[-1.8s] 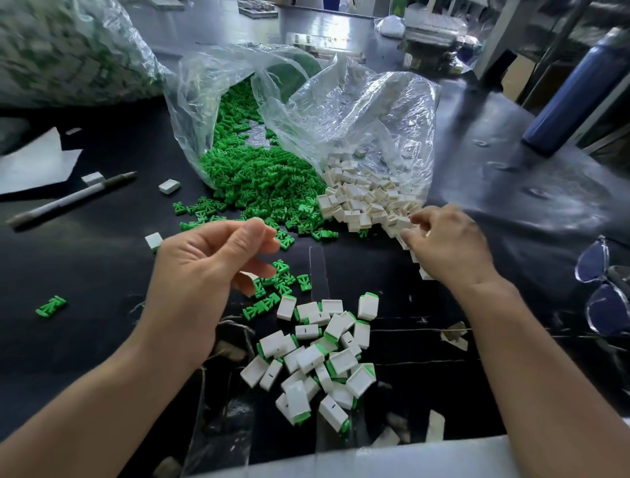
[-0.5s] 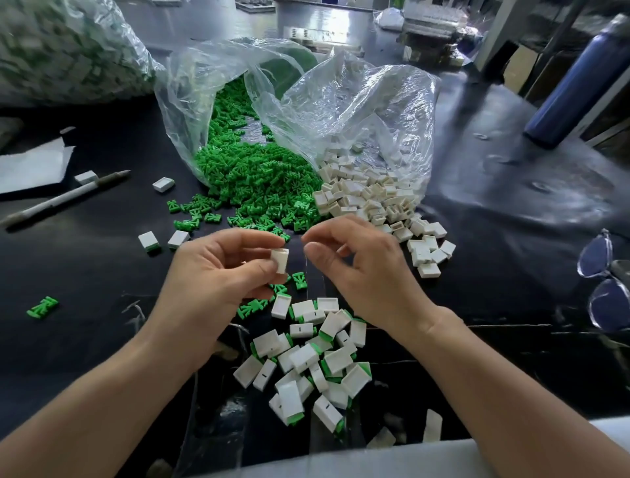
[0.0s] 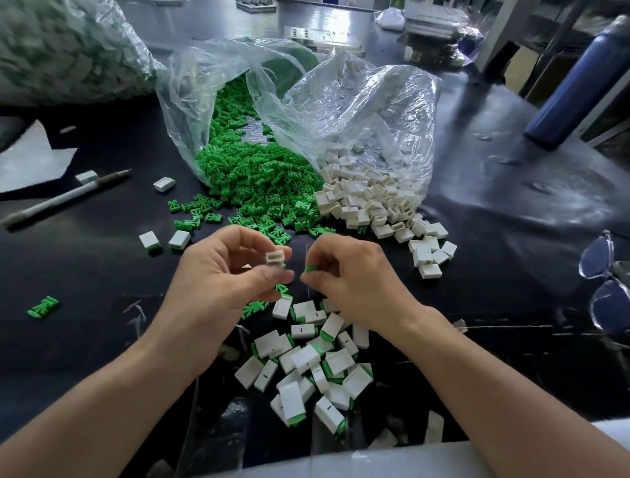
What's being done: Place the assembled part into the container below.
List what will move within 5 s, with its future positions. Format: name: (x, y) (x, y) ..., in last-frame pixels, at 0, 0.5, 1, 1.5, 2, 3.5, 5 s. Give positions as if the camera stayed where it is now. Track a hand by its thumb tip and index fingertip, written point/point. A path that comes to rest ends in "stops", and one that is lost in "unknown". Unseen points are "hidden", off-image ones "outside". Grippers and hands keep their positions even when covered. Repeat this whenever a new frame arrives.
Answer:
white plastic block: (275, 257) (285, 262) (289, 270) (291, 297) (294, 263) (299, 277) (313, 287)
green plastic clip: (309, 269) (298, 260) (301, 271) (300, 297) (307, 264) (298, 266) (316, 276)
left hand: (294, 271)/(285, 257) (299, 272)/(302, 264) (303, 283)/(309, 272) (302, 308)/(300, 309) (305, 285)/(320, 266) (303, 283)/(319, 257) (336, 299)/(331, 273)
right hand: (297, 274)/(304, 270) (299, 258)/(291, 254) (299, 271)/(307, 286) (306, 291)/(315, 300) (312, 224)/(264, 290) (302, 247)/(280, 302) (374, 213)/(379, 213)

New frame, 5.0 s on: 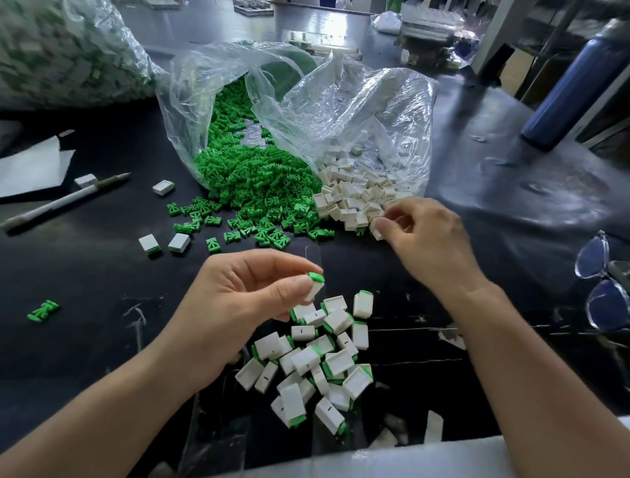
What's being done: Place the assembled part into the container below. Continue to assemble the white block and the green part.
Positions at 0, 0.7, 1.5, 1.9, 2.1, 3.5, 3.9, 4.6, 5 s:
white plastic block: (313, 289) (302, 354) stops
green plastic clip: (316, 278) (311, 344) stops
white plastic block: (377, 229) (376, 222) (257, 243) (271, 254) (274, 254) (288, 266) (288, 269) (287, 279) (291, 301)
green plastic clip: hidden hidden hidden (300, 268) (299, 283) (298, 261) (298, 268) (297, 277) (299, 300)
left hand: (335, 300)/(331, 274) (277, 252)/(295, 248) (259, 251)/(262, 223) (274, 263)/(280, 242) (274, 264)/(280, 244) (297, 275)/(296, 268) (300, 274)/(299, 268) (301, 289)/(305, 282) (308, 316)/(303, 314)
right hand: (373, 215)/(377, 215) (366, 220)/(375, 195) (270, 283)/(248, 252) (306, 275)/(283, 242) (299, 276)/(292, 261) (297, 262)/(296, 254) (294, 269)/(294, 272) (298, 274)/(303, 293) (299, 292)/(316, 306)

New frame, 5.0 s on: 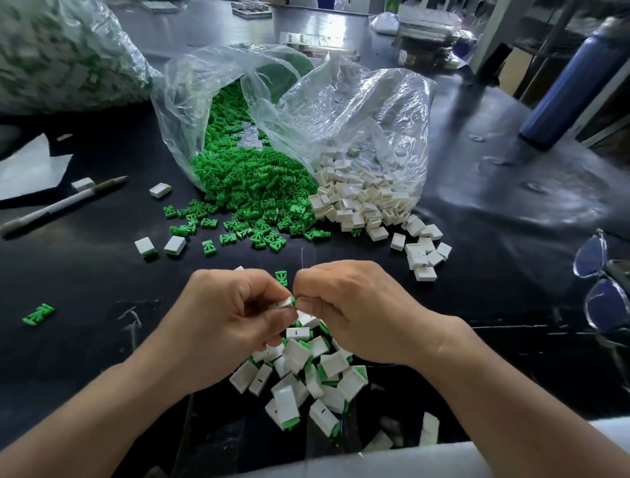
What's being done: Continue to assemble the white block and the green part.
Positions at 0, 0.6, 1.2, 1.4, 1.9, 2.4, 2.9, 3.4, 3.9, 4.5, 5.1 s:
white plastic block: (285, 303) (284, 262) (286, 272) (287, 272) (290, 271) (293, 271) hidden hidden hidden (290, 282) hidden
green plastic clip: (293, 302) (299, 258) (296, 269) (297, 267) (300, 264) (303, 260) (295, 274) (296, 278) (295, 275) (291, 269) hidden
left hand: (301, 318)/(297, 316) (289, 279)/(301, 263) (305, 284)/(318, 259) (301, 288)/(313, 280) (298, 290)/(312, 276) (304, 290)/(318, 263) (299, 291)/(317, 268) (311, 311)/(319, 271) (307, 290)/(321, 271) (295, 297)/(314, 269) (295, 279)/(323, 261)
right hand: (293, 294)/(310, 308) (314, 237)/(296, 275) (292, 236)/(254, 304) (290, 251)/(265, 317) (290, 252)/(252, 298) (311, 227)/(278, 299) (290, 244)/(231, 290) (293, 247)/(239, 293) (294, 247)/(261, 317) (293, 247)/(271, 295) (285, 245)/(258, 288)

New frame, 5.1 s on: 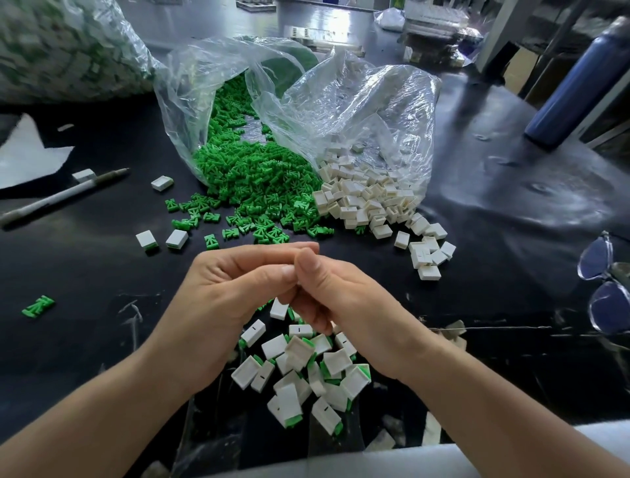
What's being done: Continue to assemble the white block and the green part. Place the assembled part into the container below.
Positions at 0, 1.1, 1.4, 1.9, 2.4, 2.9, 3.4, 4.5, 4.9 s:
white plastic block: hidden (292, 281) (298, 278) (337, 360) stops
green plastic clip: hidden hidden (303, 266) (324, 368) stops
white plastic block: (402, 239) (402, 239) (402, 239) (402, 239) (306, 263) (270, 245) (284, 257) (285, 267) (286, 264)
green plastic clip: hidden hidden hidden hidden hidden hidden (303, 279) (298, 270) (297, 266)
left hand: (301, 275)/(330, 258) (303, 281)/(323, 260) (325, 293)/(314, 254) (282, 259)/(298, 249) (300, 273)/(297, 237) (284, 257)/(274, 245) (299, 273)/(289, 259) (305, 281)/(305, 263) (305, 282)/(305, 262)
right hand: (291, 240)/(261, 284) (297, 245)/(277, 314) (308, 233)/(322, 269) (391, 236)/(389, 220) (301, 262)/(307, 256) (299, 254)/(290, 242) (287, 279)/(293, 267) (299, 267)/(288, 261) (295, 266)/(297, 267)

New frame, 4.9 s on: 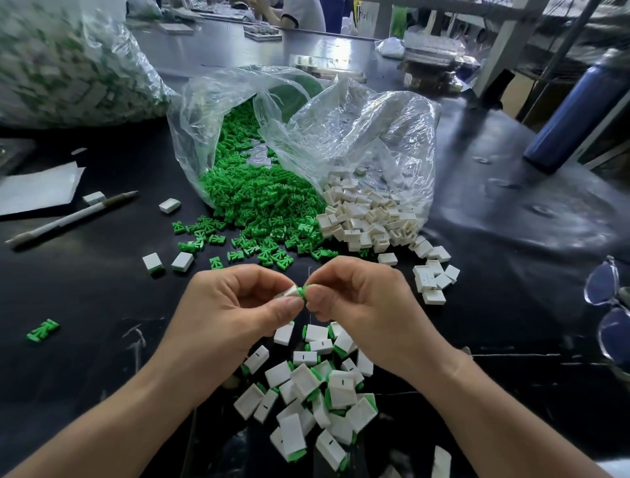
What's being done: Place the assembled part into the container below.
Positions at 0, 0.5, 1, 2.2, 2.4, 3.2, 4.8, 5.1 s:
white plastic block: (291, 293) (288, 295) (295, 338) (306, 337) (307, 342) (301, 296) (295, 298) (304, 305)
green plastic clip: (301, 292) (299, 294) hidden hidden hidden (317, 295) (300, 293) (304, 292)
left hand: (310, 310)/(309, 288) (305, 311)/(307, 306) (308, 352)/(310, 346) (320, 355)/(321, 348) (318, 359)/(315, 354) (308, 317)/(315, 300) (315, 317)/(326, 283) (301, 305)/(326, 283)
right hand: (299, 292)/(301, 293) (297, 293)/(310, 318) (303, 328)/(313, 338) (307, 335)/(332, 356) (307, 340)/(335, 360) (338, 245)/(308, 306) (305, 283)/(277, 320) (308, 278)/(289, 313)

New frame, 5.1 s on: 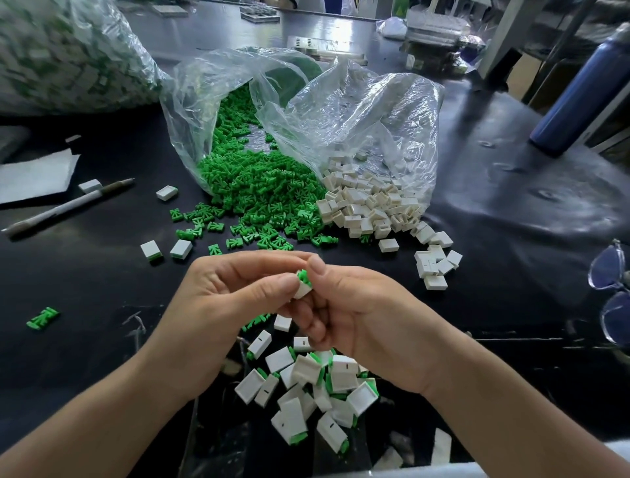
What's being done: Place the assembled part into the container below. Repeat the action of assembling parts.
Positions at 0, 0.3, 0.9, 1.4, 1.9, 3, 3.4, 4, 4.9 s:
white plastic block: (302, 289) (303, 293) hidden hidden (292, 280) (307, 280) (323, 327) (341, 347) hidden
green plastic clip: (303, 277) (301, 281) hidden hidden hidden (311, 267) (332, 323) (328, 344) hidden
white plastic block: (388, 245) (388, 245) (388, 245) (388, 245) (388, 245) (388, 245) hidden hidden (245, 234)
left hand: (300, 290)/(325, 268) (303, 295)/(327, 276) (299, 293)/(313, 256) (297, 289)/(304, 234) (294, 291)/(302, 235) (310, 281)/(336, 270) (333, 341)/(342, 306) (286, 274)/(291, 256) (248, 237)/(243, 223)
right hand: (307, 263)/(288, 298) (293, 259)/(275, 307) (292, 274)/(282, 308) (298, 272)/(284, 302) (292, 272)/(272, 293) (322, 241)/(285, 308) (365, 227)/(366, 237) (368, 245)/(372, 240) (242, 325)/(239, 296)

